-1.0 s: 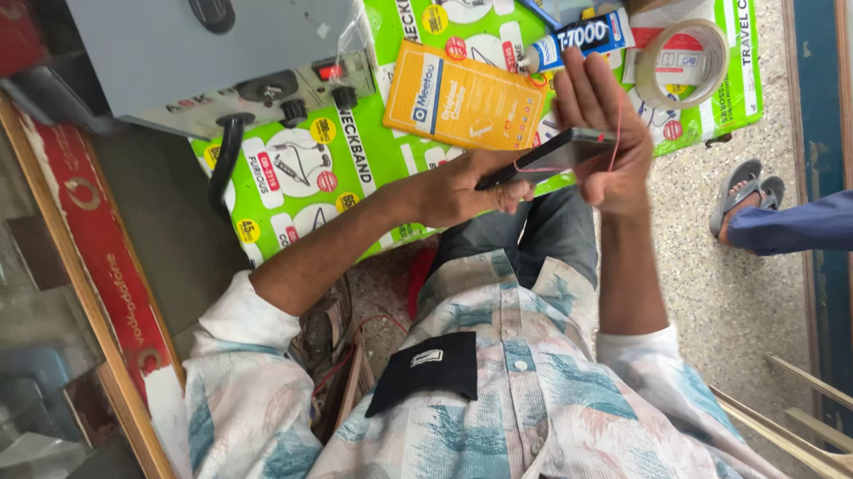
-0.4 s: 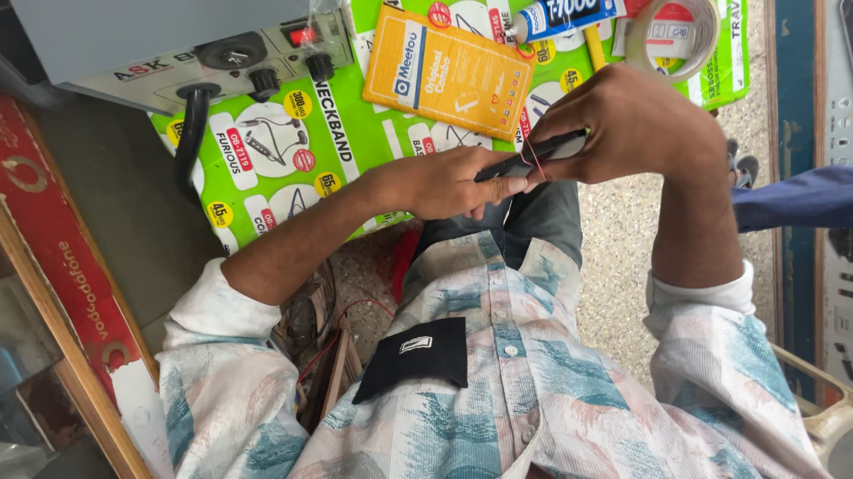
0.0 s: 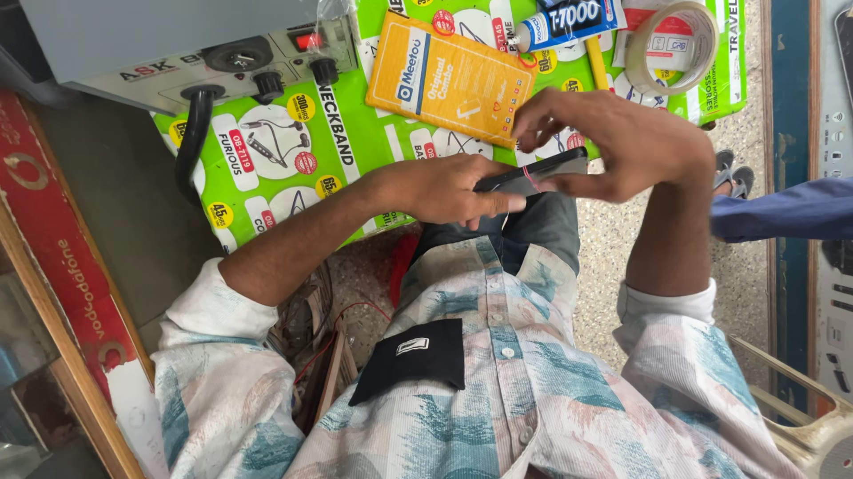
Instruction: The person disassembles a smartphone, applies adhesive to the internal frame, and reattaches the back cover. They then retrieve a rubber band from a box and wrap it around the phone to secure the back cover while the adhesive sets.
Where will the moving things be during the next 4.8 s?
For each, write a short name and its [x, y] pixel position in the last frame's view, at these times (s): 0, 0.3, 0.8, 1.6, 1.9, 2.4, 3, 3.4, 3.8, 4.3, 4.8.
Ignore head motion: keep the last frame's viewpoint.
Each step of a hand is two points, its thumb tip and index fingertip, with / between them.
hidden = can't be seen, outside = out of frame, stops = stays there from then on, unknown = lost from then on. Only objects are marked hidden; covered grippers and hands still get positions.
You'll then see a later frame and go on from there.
black smartphone: [528, 174] [523, 189] [520, 199] [469, 82] [479, 91] [488, 113] [496, 144] [500, 184] [508, 151] [507, 177] [503, 186]
pink rubber band: [529, 177] [529, 184] [529, 197] [470, 56] [483, 67] [492, 88] [518, 128] [520, 174] [520, 142] [515, 175] [511, 186]
pink rubber band: hidden hidden hidden hidden hidden hidden [636, 121] [529, 155] [544, 121] [540, 162] [541, 176]
left hand: [521, 207]/[512, 201] [514, 231]/[507, 209] [507, 245]/[485, 230] [452, 121]/[501, 74] [466, 139]/[506, 88] [445, 139]/[513, 129] [480, 113]/[520, 163] [506, 157]/[499, 222] [468, 132]/[506, 166] [504, 174]/[484, 205] [501, 197]/[482, 203]
right hand: [547, 185]/[528, 148] [550, 149]/[530, 169] [539, 164]/[534, 181] [532, 69]/[535, 65] [532, 95]/[525, 101] [526, 110]/[514, 103] [605, 154]/[624, 55] [531, 212]/[516, 139] [746, 193]/[673, 214] [551, 196]/[547, 145] [546, 201]/[539, 169]

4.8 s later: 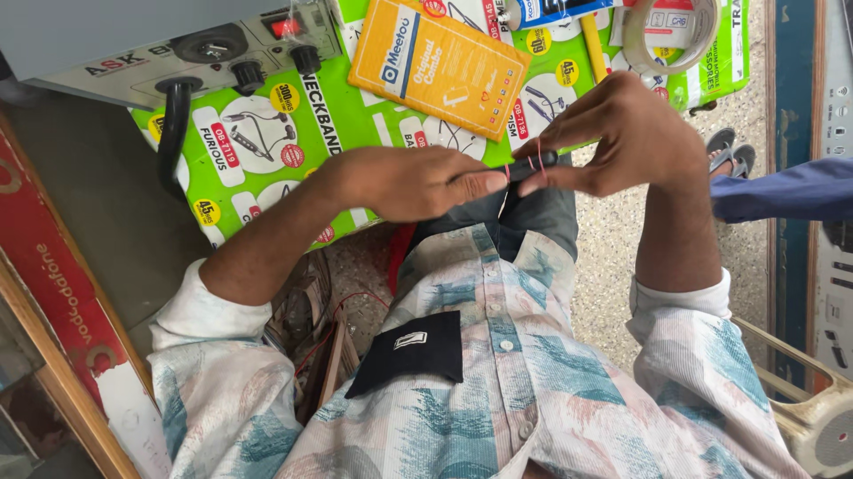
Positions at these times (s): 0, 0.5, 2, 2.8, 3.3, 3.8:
black smartphone: [498, 173] [480, 179] [470, 70] [460, 57] [475, 78] [491, 97]
pink rubber band: [507, 173] [504, 172] [476, 39] [464, 36] [480, 57] [498, 76]
pink rubber band: [537, 162] [533, 163] outside outside [496, 6] [517, 25]
left hand: [496, 185]/[477, 191] [495, 165]/[449, 209] [417, 43]/[508, 75] [460, 108]/[478, 64] [457, 119]/[505, 98] [465, 97]/[521, 101]
right hand: [543, 187]/[535, 155] [567, 85]/[525, 154] [574, 11]/outside [507, 44]/[521, 13] [509, 93]/[515, 90] [593, 119]/[580, 112]

